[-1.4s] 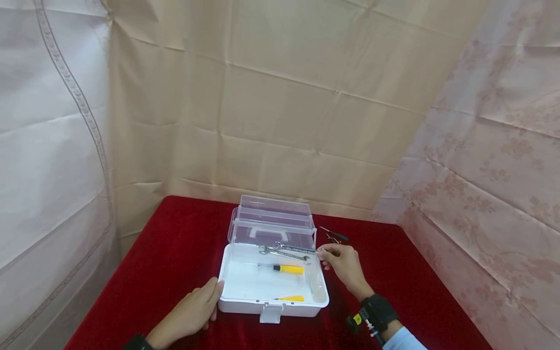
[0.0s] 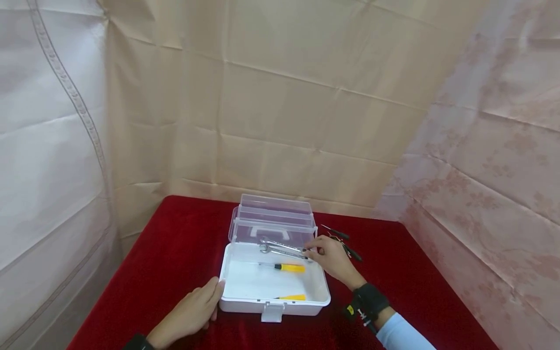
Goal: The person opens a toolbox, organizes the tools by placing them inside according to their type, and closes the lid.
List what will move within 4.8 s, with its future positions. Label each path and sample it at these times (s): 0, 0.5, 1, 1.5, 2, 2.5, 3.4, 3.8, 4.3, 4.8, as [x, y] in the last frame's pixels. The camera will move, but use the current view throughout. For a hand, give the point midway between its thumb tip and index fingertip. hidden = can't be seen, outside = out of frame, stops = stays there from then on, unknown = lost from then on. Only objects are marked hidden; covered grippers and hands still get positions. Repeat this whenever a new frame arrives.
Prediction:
right hand: [308, 250] [347, 252] [348, 258] [352, 263] [354, 265] [357, 267] [356, 261] [354, 257] [352, 254] [348, 249]

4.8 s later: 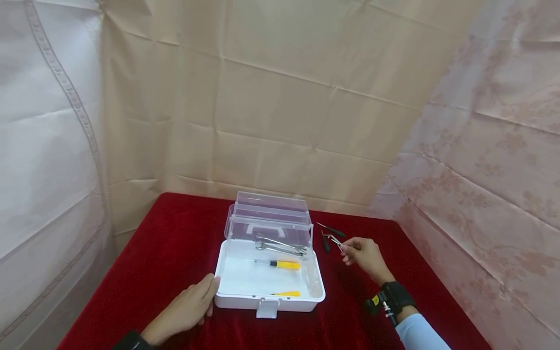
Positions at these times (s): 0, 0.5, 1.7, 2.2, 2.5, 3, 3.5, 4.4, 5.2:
short silver hex key: [338, 245] [333, 239] [327, 231] [326, 230] [324, 230] [321, 226] [317, 225] [310, 223] [302, 219]
right hand: [343, 247] [337, 244] [333, 238] [331, 236] [329, 235] [325, 232] [321, 230] [315, 228] [306, 221]

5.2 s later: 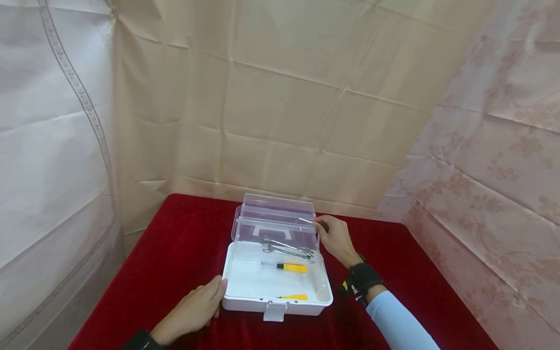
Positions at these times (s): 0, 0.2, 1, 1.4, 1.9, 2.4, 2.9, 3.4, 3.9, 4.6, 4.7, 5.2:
long silver hex key: hidden hidden hidden [345, 249] [346, 250] [342, 246] [346, 250] [350, 257] [351, 249] [345, 237] [343, 236] [339, 233]
right hand: [313, 224] [309, 224] [339, 243] [348, 258] [346, 258] [345, 258] [353, 258] [358, 265] [358, 255] [353, 242] [351, 241] [346, 238]

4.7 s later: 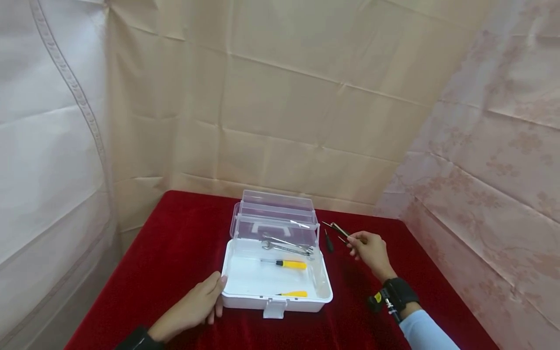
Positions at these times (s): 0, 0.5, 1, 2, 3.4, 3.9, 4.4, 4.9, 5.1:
long silver hex key: [343, 233] [338, 230] [335, 228] [331, 226] [324, 224] [320, 222] [315, 221] [308, 218] [306, 218]
right hand: [351, 238] [345, 235] [342, 234] [338, 231] [328, 228] [325, 227] [321, 226] [315, 224] [314, 224]

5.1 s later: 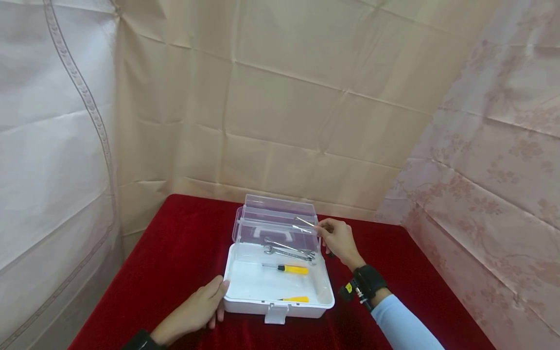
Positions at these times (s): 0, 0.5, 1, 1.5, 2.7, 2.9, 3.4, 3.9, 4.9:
long silver hex key: [308, 223] [303, 224] [295, 226] stops
dark-handled screwdriver: hidden hidden hidden [353, 251] [358, 256] [359, 250] [353, 236] [350, 233] [344, 229]
right hand: [315, 228] [312, 227] [307, 226] [354, 249] [367, 264] [366, 259] [361, 244] [358, 241] [351, 236]

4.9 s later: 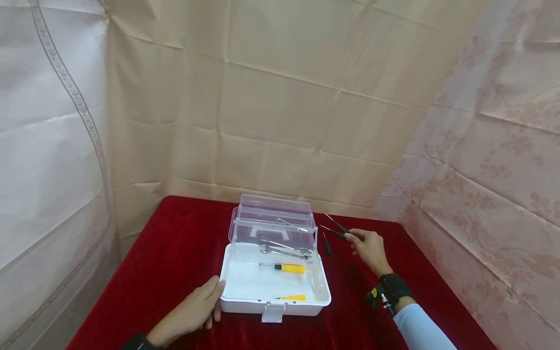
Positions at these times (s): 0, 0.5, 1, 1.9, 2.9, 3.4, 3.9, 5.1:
dark-handled screwdriver: [340, 227] [336, 224] [330, 223] [323, 220] [316, 217] [311, 215] [307, 214] [297, 212]
right hand: [347, 234] [342, 231] [338, 230] [331, 227] [323, 223] [319, 219] [315, 217] [307, 213]

